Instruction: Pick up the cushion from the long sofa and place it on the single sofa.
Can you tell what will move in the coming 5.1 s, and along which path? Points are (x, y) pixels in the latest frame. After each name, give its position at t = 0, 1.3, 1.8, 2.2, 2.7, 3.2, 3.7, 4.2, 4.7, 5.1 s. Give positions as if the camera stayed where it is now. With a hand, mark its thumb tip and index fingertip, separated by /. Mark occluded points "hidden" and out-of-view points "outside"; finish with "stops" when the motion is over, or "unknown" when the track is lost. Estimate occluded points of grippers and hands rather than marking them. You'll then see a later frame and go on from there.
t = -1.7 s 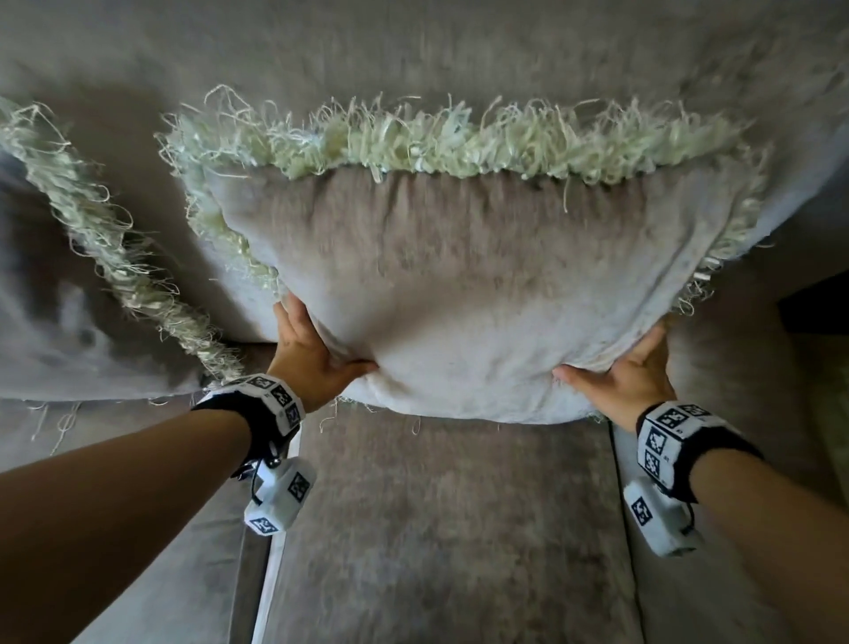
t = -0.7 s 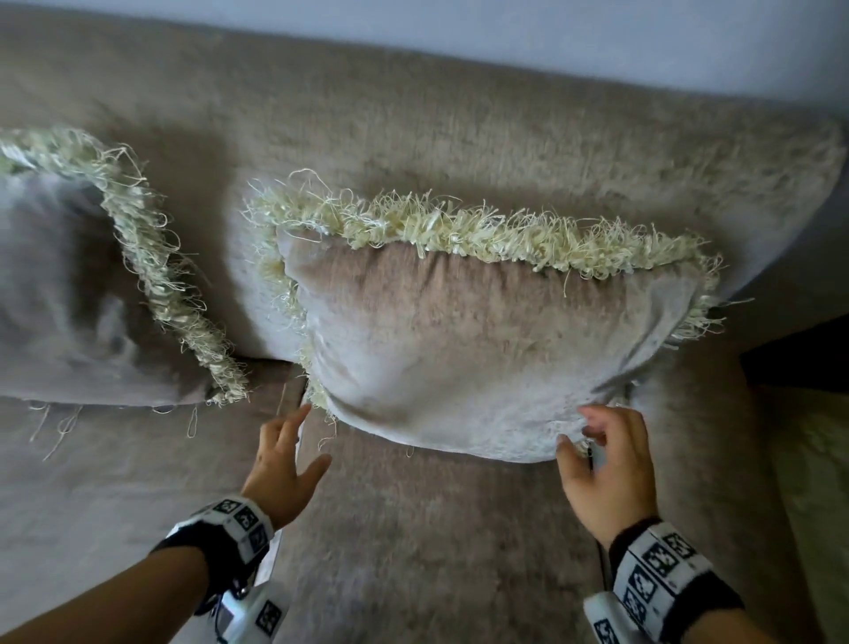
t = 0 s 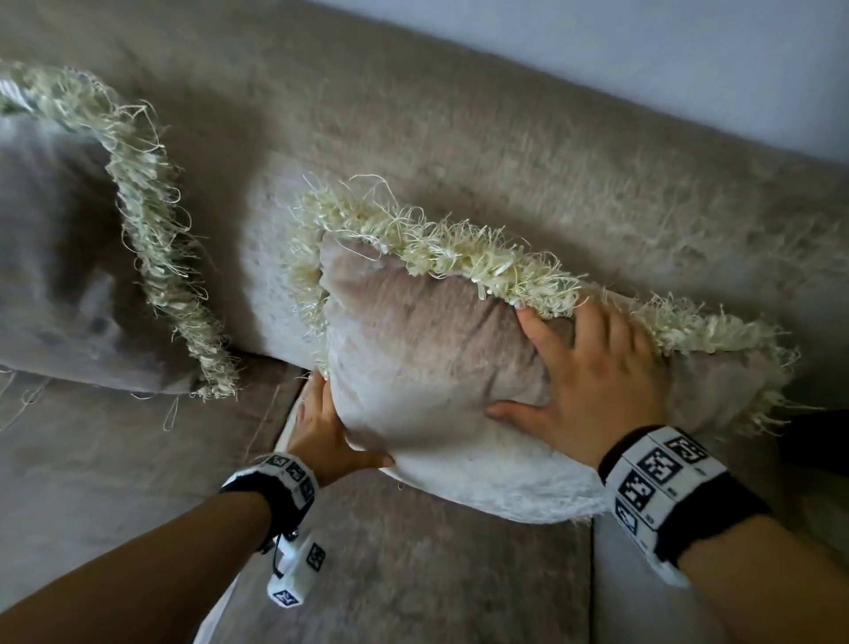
taupe velvet cushion with cream fringe: (497, 378) (484, 374) (501, 373) (502, 374) (539, 340) (553, 359) (519, 351) (530, 351) (521, 343) (507, 374)
left hand: (392, 461)/(334, 365) (358, 382)/(384, 288) (428, 399)/(432, 268) (438, 389)/(428, 278) (465, 386)/(441, 257) (472, 409)/(448, 293) (458, 398)/(446, 270) (471, 460)/(537, 383) (417, 437)/(504, 350) (347, 380)/(354, 314)
right hand: (490, 410)/(533, 309) (564, 426)/(633, 367) (583, 415)/(643, 352) (555, 418)/(620, 350) (619, 410)/(709, 330) (614, 440)/(709, 376) (590, 419)/(661, 344) (544, 461)/(602, 371) (567, 457)/(618, 360) (650, 506)/(683, 410)

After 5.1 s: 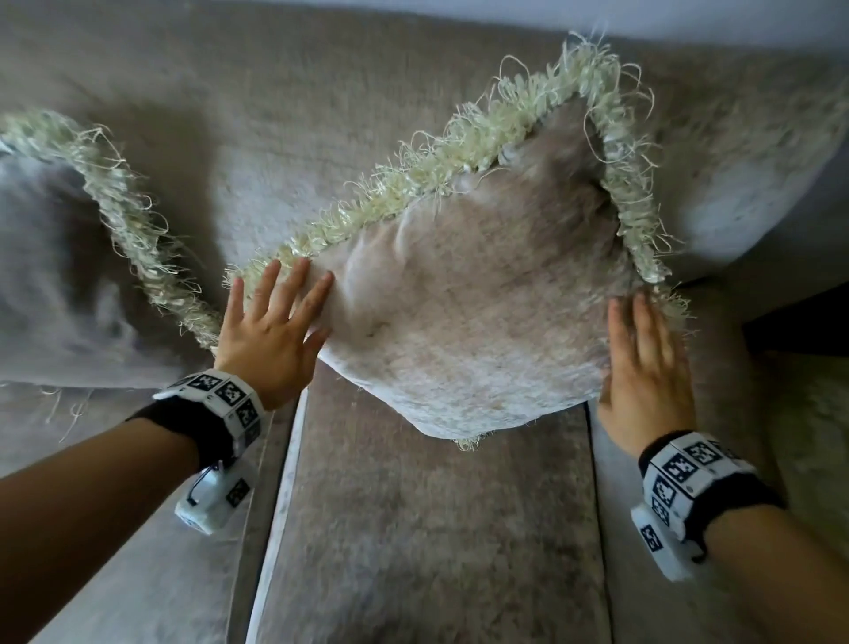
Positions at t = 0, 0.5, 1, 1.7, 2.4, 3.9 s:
taupe velvet cushion with cream fringe: (60, 266) (60, 266) (60, 266) (60, 266) (79, 283) (60, 249)
left hand: (328, 331)/(323, 275) (308, 314)/(308, 284) outside outside outside outside
right hand: (608, 391)/(618, 301) (576, 355)/(569, 308) (311, 320)/(348, 281) outside outside (59, 279)/(71, 234)

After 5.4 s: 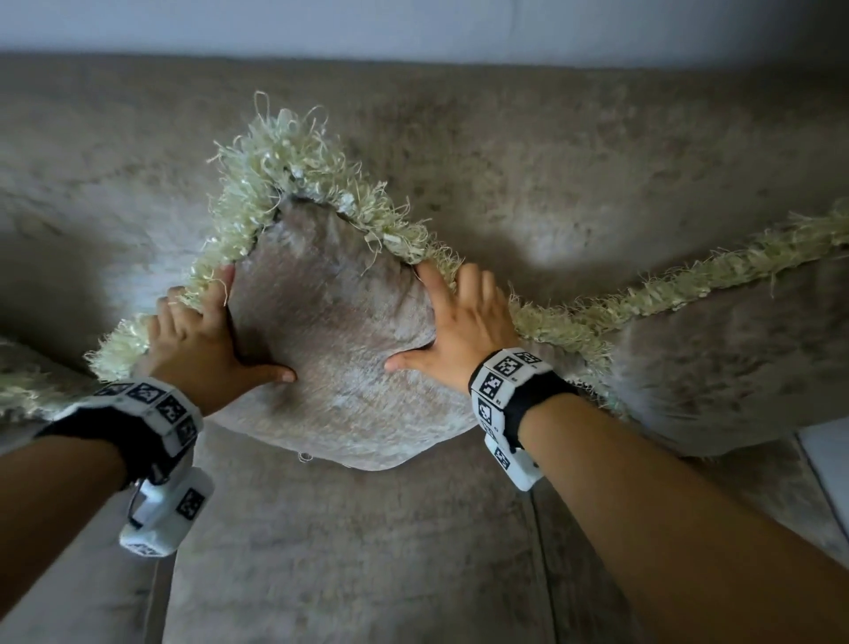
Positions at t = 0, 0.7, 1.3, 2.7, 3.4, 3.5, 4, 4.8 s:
taupe velvet cushion with cream fringe: (338, 325) (329, 359) stops
taupe velvet cushion with cream fringe: (26, 392) (26, 392) (26, 392) (26, 392) (26, 392) (77, 371) (94, 387) (26, 339)
left hand: (296, 371)/(218, 258) (137, 314)/(155, 240) outside unknown
right hand: (386, 365)/(425, 265) (481, 365)/(494, 260) (154, 601)/(205, 381) outside outside outside outside outside

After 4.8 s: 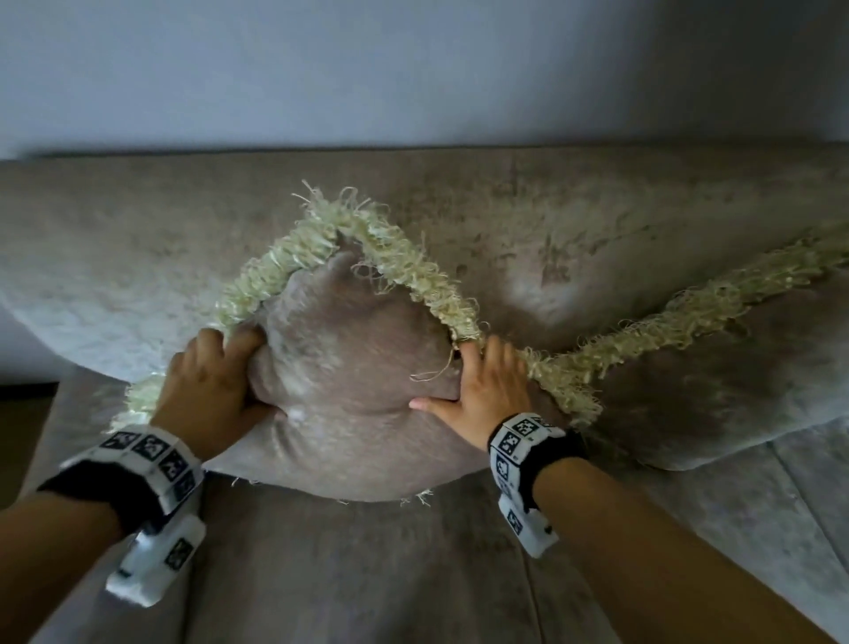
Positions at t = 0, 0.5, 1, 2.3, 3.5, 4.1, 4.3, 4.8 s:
taupe velvet cushion with cream fringe: (356, 372) (357, 377) (336, 366) (314, 355) (343, 363) (352, 390) stops
left hand: (288, 409)/(254, 346) (279, 449)/(238, 350) (244, 473)/(210, 351) (238, 436)/(189, 382) (289, 411)/(259, 329) (131, 413)/(140, 353) (40, 404)/(80, 335) unknown
right hand: (410, 398)/(463, 358) (434, 440)/(479, 347) (429, 436)/(466, 350) (417, 418)/(458, 349) (377, 403)/(403, 321) (442, 417)/(455, 352) (444, 436)/(468, 356) unknown

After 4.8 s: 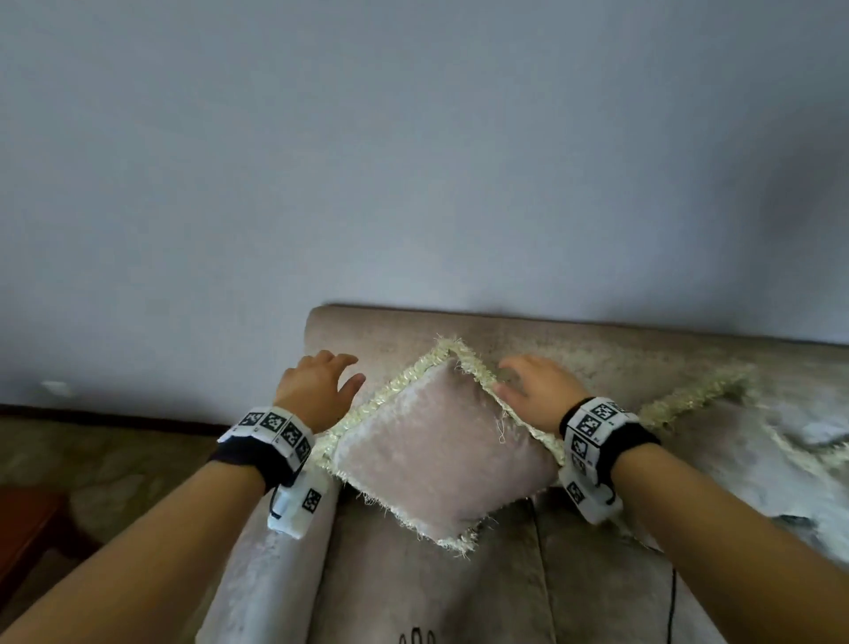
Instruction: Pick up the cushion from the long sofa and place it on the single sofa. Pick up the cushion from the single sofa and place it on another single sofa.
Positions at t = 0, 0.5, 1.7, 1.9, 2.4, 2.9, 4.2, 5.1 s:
left hand: (365, 374)/(358, 360) outside unknown
right hand: (495, 385)/(502, 369) (227, 494)/(230, 454) unknown

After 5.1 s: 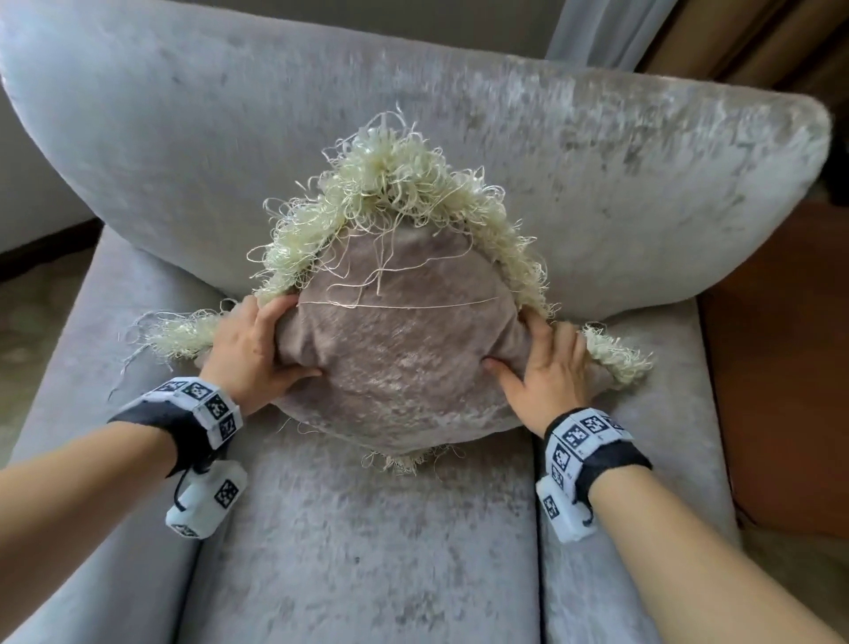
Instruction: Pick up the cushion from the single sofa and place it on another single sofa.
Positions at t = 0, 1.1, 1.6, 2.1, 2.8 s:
taupe fringed cushion with loose threads: (398, 319) (391, 277) (390, 291) (393, 282) (390, 315)
left hand: (324, 374)/(294, 299) (293, 315)/(259, 230) (285, 361)/(276, 304) (314, 330)/(304, 254) (275, 354)/(297, 270)
right hand: (483, 362)/(525, 312) (482, 331)/(538, 271) (453, 373)/(477, 305) (456, 344)/(492, 262) (505, 376)/(514, 293)

